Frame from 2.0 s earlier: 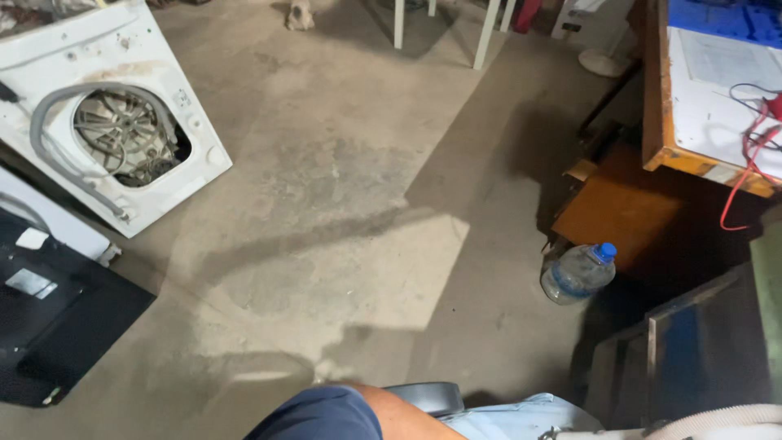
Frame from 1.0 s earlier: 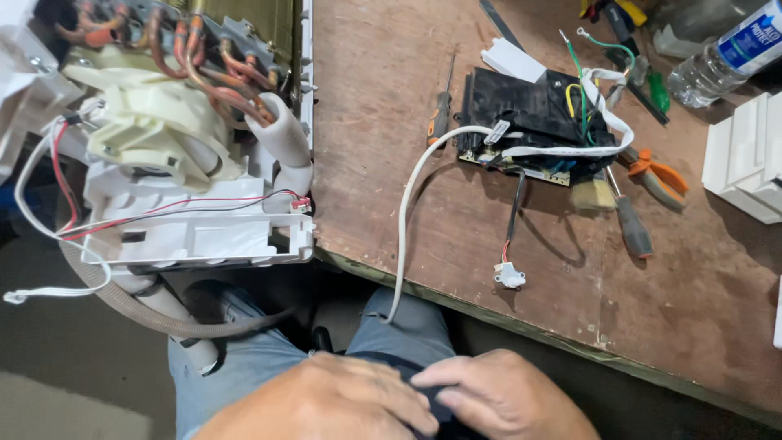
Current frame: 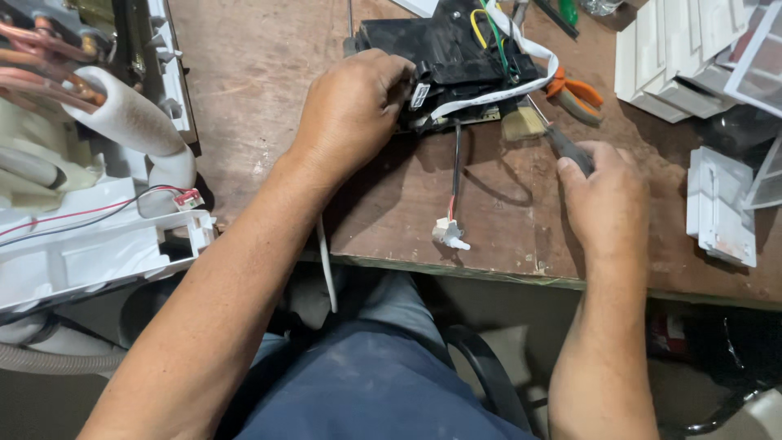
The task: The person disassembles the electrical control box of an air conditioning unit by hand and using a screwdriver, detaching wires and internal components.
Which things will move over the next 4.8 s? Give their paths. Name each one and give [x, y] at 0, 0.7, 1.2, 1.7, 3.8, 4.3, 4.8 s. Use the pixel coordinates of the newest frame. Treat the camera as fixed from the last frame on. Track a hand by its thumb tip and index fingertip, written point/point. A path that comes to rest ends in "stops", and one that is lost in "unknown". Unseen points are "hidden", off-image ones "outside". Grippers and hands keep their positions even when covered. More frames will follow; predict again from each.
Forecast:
black electrical control box: [446, 70] [445, 83] [442, 74] [446, 80] hidden hidden [390, 68]
gray screwdriver with orange spots: [560, 141] [448, 250] [426, 241] [415, 241] hidden hidden hidden
left hand: [399, 98]/[408, 90] [403, 137]/[405, 121] [416, 134]/[411, 116] [411, 131]/[407, 116] unknown
right hand: [570, 170]/[581, 158] [500, 248]/[502, 224] [495, 243]/[491, 222] [465, 227]/[447, 217] unknown

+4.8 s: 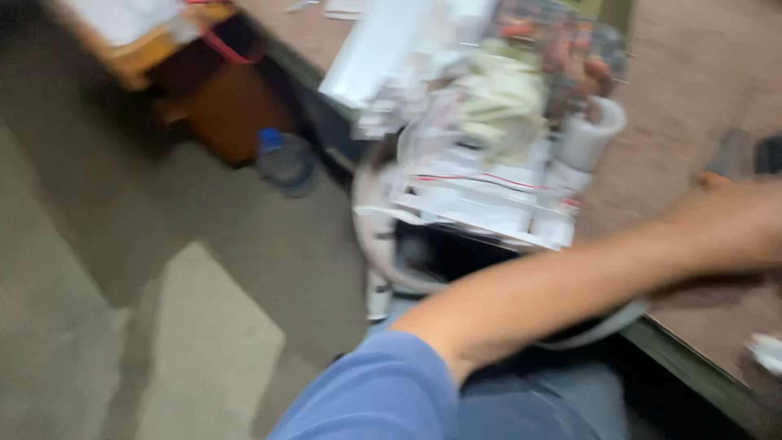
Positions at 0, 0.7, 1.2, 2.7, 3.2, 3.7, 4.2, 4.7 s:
black electrical control box: [770, 155] outside outside outside outside outside outside outside
left hand: [763, 223]/outside [726, 218]/[739, 201] [731, 217]/[743, 203] [738, 216]/[765, 195] [739, 218]/[759, 195] [738, 219]/[751, 196] outside outside
right hand: outside outside outside/[752, 311] [765, 321]/outside [766, 313]/outside outside outside outside

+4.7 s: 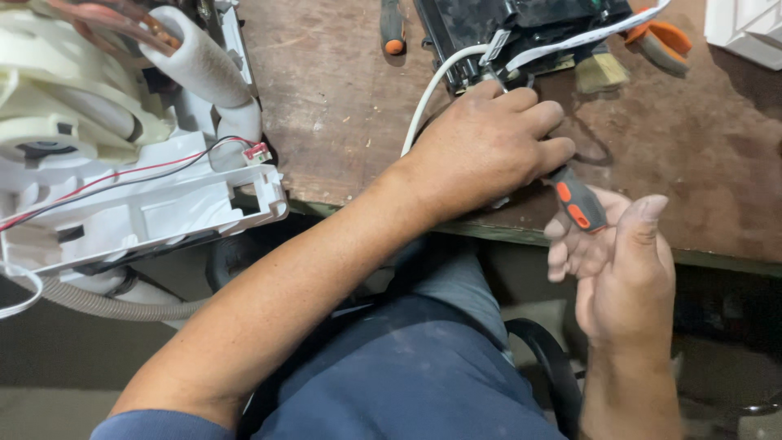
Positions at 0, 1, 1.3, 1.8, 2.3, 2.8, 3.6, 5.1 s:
black electrical control box: [519, 22] [526, 29] [534, 29] [543, 33] [542, 39] [543, 40] [546, 41] [520, 25]
gray screwdriver with orange spots: [562, 183] [551, 151] [548, 155] [556, 155] [552, 160] [543, 162] [555, 173] [577, 195]
left hand: [552, 155]/[544, 158] [465, 85]/[476, 48] [486, 72]/[489, 58] [493, 58]/[474, 76] [499, 58]/[481, 73] [492, 61]/[477, 77] [503, 69]/[487, 82] [509, 74]/[489, 96]
right hand: [662, 200]/[573, 194] [581, 189]/[582, 168] [548, 193]/[566, 166] [571, 189]/[564, 169] [549, 186]/[565, 153] [546, 175]/[555, 153] [547, 188]/[551, 157] [570, 203]/[578, 179]

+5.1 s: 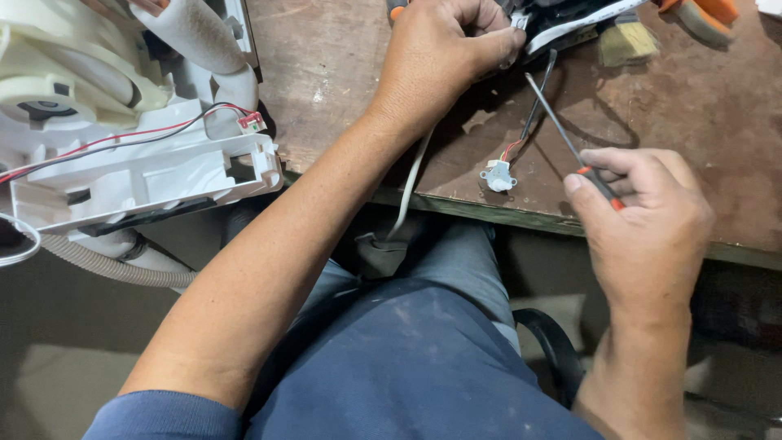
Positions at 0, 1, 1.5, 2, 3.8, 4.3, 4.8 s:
gray screwdriver with orange spots: [589, 176] [640, 115] [653, 125] stops
small white plastic cable clamp: [518, 24] [456, 32] [479, 40] [521, 101] outside outside outside
left hand: [522, 42]/[498, 65] [460, 33]/[436, 57] [484, 52]/[466, 74] [532, 120]/[519, 110] unknown
right hand: [583, 186]/[593, 159] [648, 135]/[667, 107] [608, 139]/[614, 124] [518, 143]/[511, 131] outside outside outside

